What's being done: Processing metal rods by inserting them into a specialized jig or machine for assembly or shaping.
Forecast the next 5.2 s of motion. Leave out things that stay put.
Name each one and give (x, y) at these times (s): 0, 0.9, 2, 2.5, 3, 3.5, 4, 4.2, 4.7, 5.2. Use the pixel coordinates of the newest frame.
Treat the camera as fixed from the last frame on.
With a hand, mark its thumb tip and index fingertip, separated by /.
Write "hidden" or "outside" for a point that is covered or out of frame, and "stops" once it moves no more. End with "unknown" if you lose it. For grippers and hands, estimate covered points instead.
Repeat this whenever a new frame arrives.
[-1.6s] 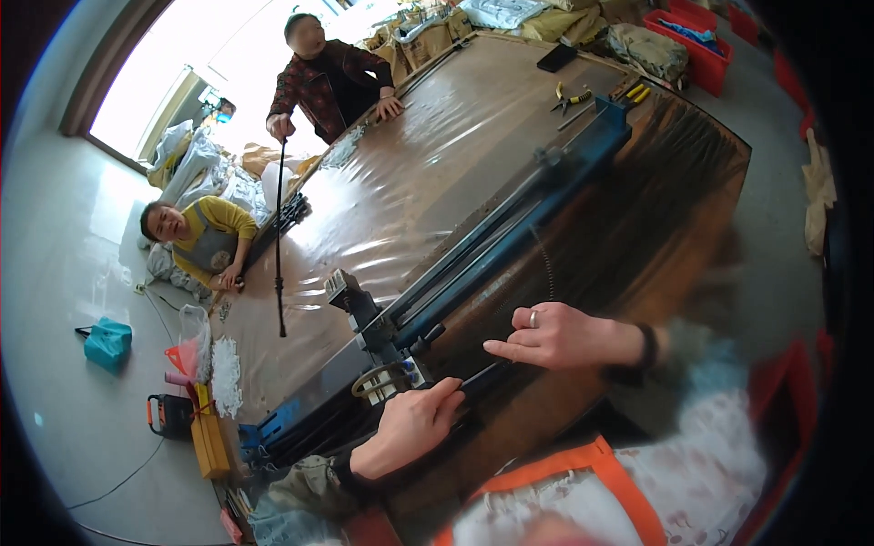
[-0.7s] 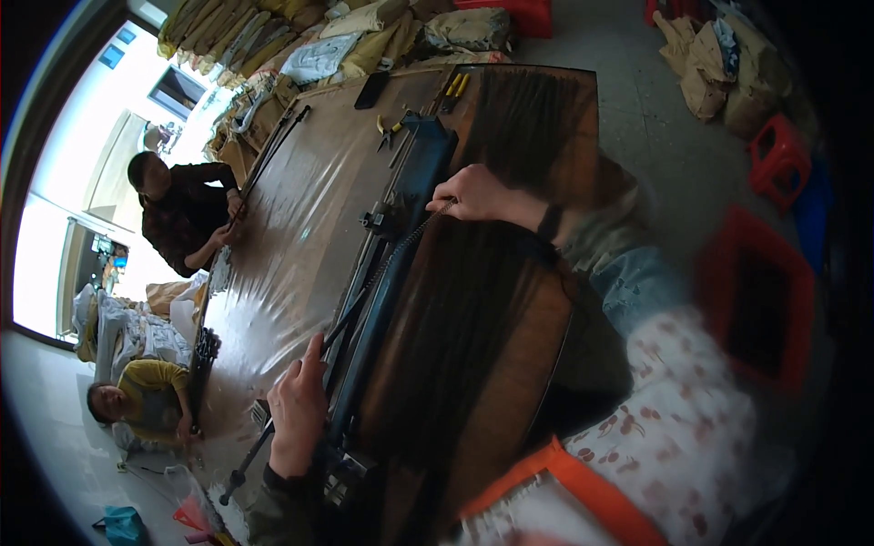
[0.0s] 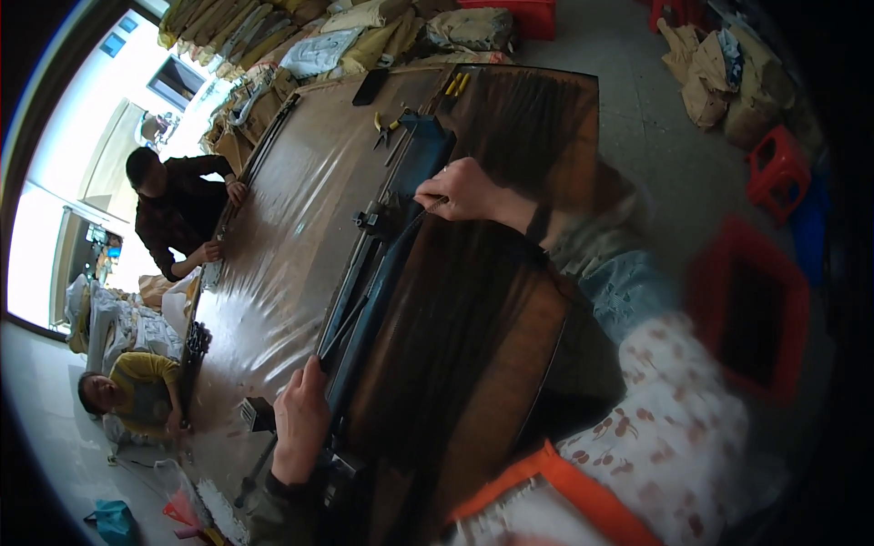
black rod with coil spring: (329, 348) (340, 396) (276, 539) (289, 493) (298, 473) (297, 483) (300, 479) (291, 469) (203, 411) (203, 411)
left hand: (320, 383)/(321, 364) (322, 422)/(322, 396) outside (278, 504)/(272, 497) (296, 448)/(297, 454) (293, 448)/(294, 455) (296, 449)/(296, 456) (290, 444)/(290, 449) (377, 513)/(367, 512) (429, 528)/(415, 518)
right hand: (425, 209)/(422, 203) (393, 338)/(387, 324) (282, 449)/(282, 443) (346, 275)/(343, 276) (367, 241)/(366, 240) (369, 340)/(347, 339) (379, 398)/(360, 397) (368, 391)/(357, 392) (467, 449)/(449, 455) (444, 444)/(440, 439)

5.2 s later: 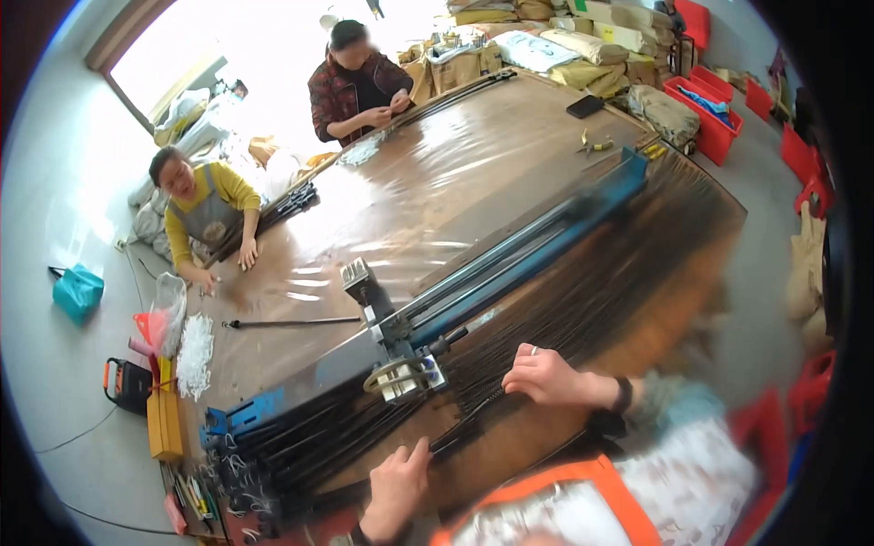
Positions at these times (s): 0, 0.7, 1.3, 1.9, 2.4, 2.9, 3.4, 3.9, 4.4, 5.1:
black rod with coil spring: (434, 445) (394, 346) (232, 358) (240, 391) (301, 337) (314, 351) (313, 362) (311, 363) (273, 325) (282, 331)
left hand: (427, 460)/(424, 443) (400, 348)/(428, 320) (237, 361)/(231, 346) (235, 395)/(229, 387) (357, 314)/(353, 316) (365, 320)/(360, 324) (365, 328)/(357, 336) (365, 333)/(357, 339) (308, 331)/(306, 327) (428, 451)/(424, 446)
right hand: (510, 390)/(510, 384) (524, 314)/(523, 286) (373, 286)/(373, 289) (368, 332)/(364, 328) (567, 210)/(565, 211) (550, 216)/(552, 216) (518, 292)/(507, 278) (481, 338)/(473, 324) (511, 417)/(498, 405) (501, 398)/(487, 388)

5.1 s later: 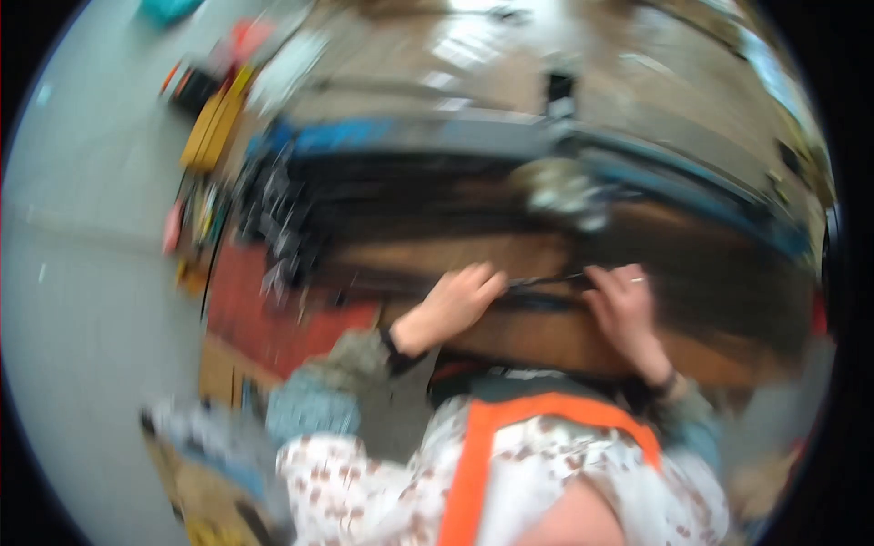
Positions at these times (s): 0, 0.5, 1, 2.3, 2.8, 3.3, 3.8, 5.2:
black rod with coil spring: (503, 285) (630, 247) (697, 263) (301, 100) (342, 86) (386, 110) (442, 104) (346, 85)
left hand: (492, 296)/(492, 288) (526, 236)/(524, 232) (556, 192)/(584, 183) (289, 133)/(288, 119) (347, 127)/(353, 112) (495, 131)/(484, 130) (492, 137)/(481, 137) (469, 243)/(461, 227)
right hand: (592, 293)/(592, 274) (641, 264)/(655, 264) (659, 268)/(674, 257) (509, 97)/(510, 99) (685, 169)/(685, 166) (720, 193)/(720, 193) (665, 222)/(670, 201) (595, 282)/(602, 280)

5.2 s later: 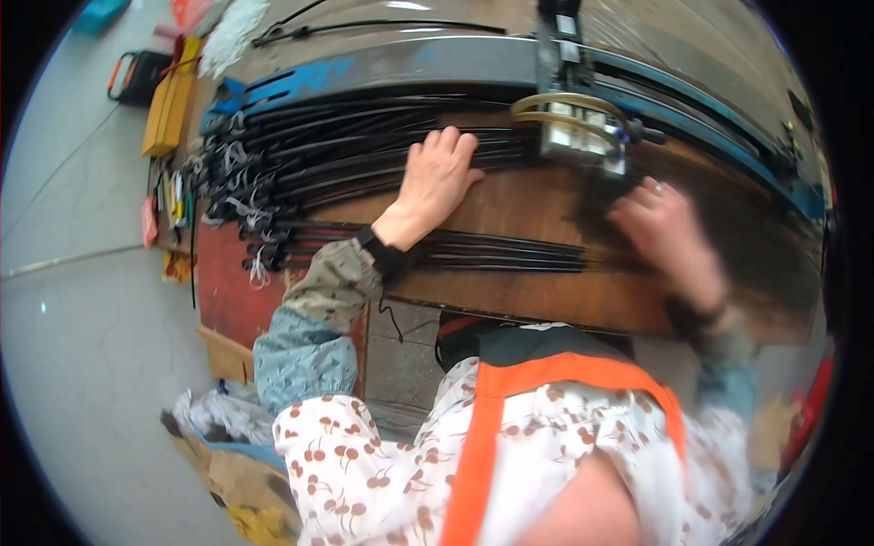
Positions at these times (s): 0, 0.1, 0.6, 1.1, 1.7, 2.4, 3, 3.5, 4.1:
black rod with coil spring: hidden hidden hidden (497, 205) (542, 201) (623, 133) (616, 136) (540, 98) (305, 45)
left hand: (475, 174)/(465, 159) (473, 171)/(462, 155) (461, 170)/(457, 160) (496, 215)/(511, 194) (523, 205)/(543, 192) (596, 104)/(619, 101) (592, 123)/(615, 120) (563, 112)/(596, 104) (338, 34)/(325, 32)
right hand: (620, 214)/(629, 213) (623, 215)/(626, 211) (612, 210)/(610, 195) (595, 210)/(589, 190) (617, 226)/(620, 201) (702, 182)/(719, 159) (710, 197)/(726, 186) (686, 185)/(694, 183) (664, 144)/(662, 130)

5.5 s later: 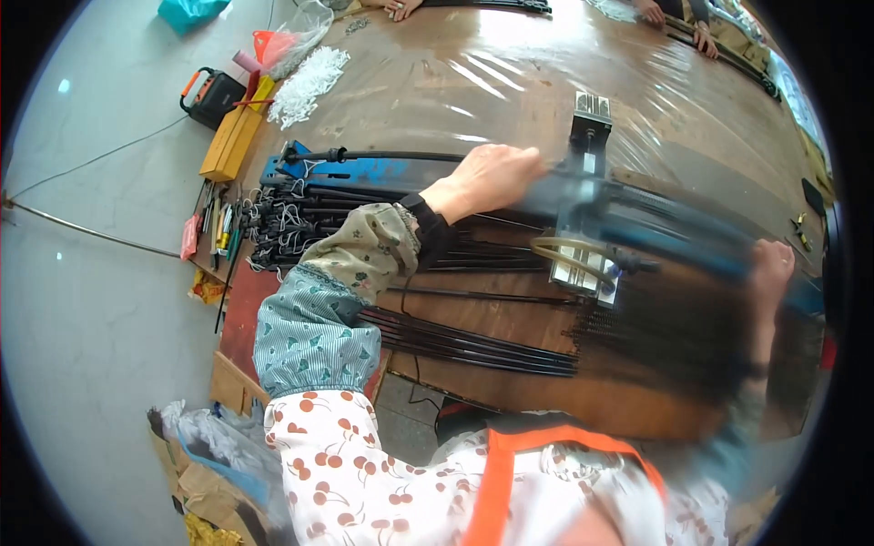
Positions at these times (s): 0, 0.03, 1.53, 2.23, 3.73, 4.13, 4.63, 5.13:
black rod with coil spring: (434, 157) (432, 158) (442, 98) (479, 27) stops
black rod with coil spring: hidden hidden hidden (456, 290) (620, 197) (662, 197) (503, 158) (467, 185)
left hand: (538, 169)/(522, 168) (538, 170)/(521, 170) (461, 118)/(468, 113) (492, 290)/(487, 282) (614, 216)/(662, 205) (638, 201)/(645, 199) (590, 198)/(622, 179) (558, 223)/(582, 205)
right hand: (760, 247)/(761, 247) (759, 246)/(760, 246) (604, 344)/(613, 317) (597, 325)/(589, 314) (711, 286)/(723, 268) (727, 277)/(750, 256) (728, 282)/(734, 269) (695, 267)/(696, 263)

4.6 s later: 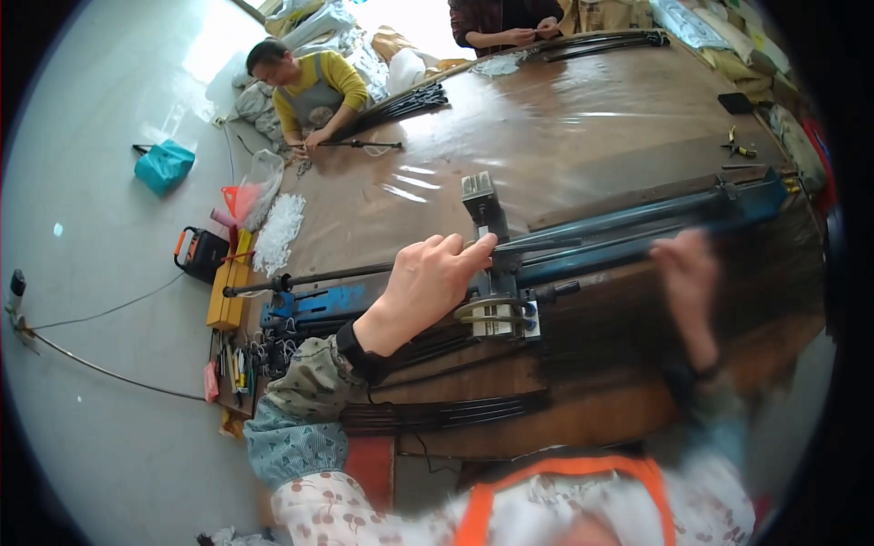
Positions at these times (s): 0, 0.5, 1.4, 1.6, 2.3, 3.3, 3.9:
black rod with coil spring: (403, 265) (387, 293) (280, 246) (278, 271) (303, 297) (378, 271) (388, 273)
left hand: (480, 262)/(496, 235) (467, 292)/(477, 270) (291, 243)/(285, 234) (285, 268)/(280, 257) (317, 295)/(315, 283) (459, 252)/(449, 256) (455, 255)/(445, 260)
right hand: (653, 252)/(653, 237) (605, 262)/(606, 258) (605, 227)/(600, 214) (477, 230)/(477, 225) (595, 203)/(591, 203) (650, 230)/(639, 211) (575, 300)/(568, 286)

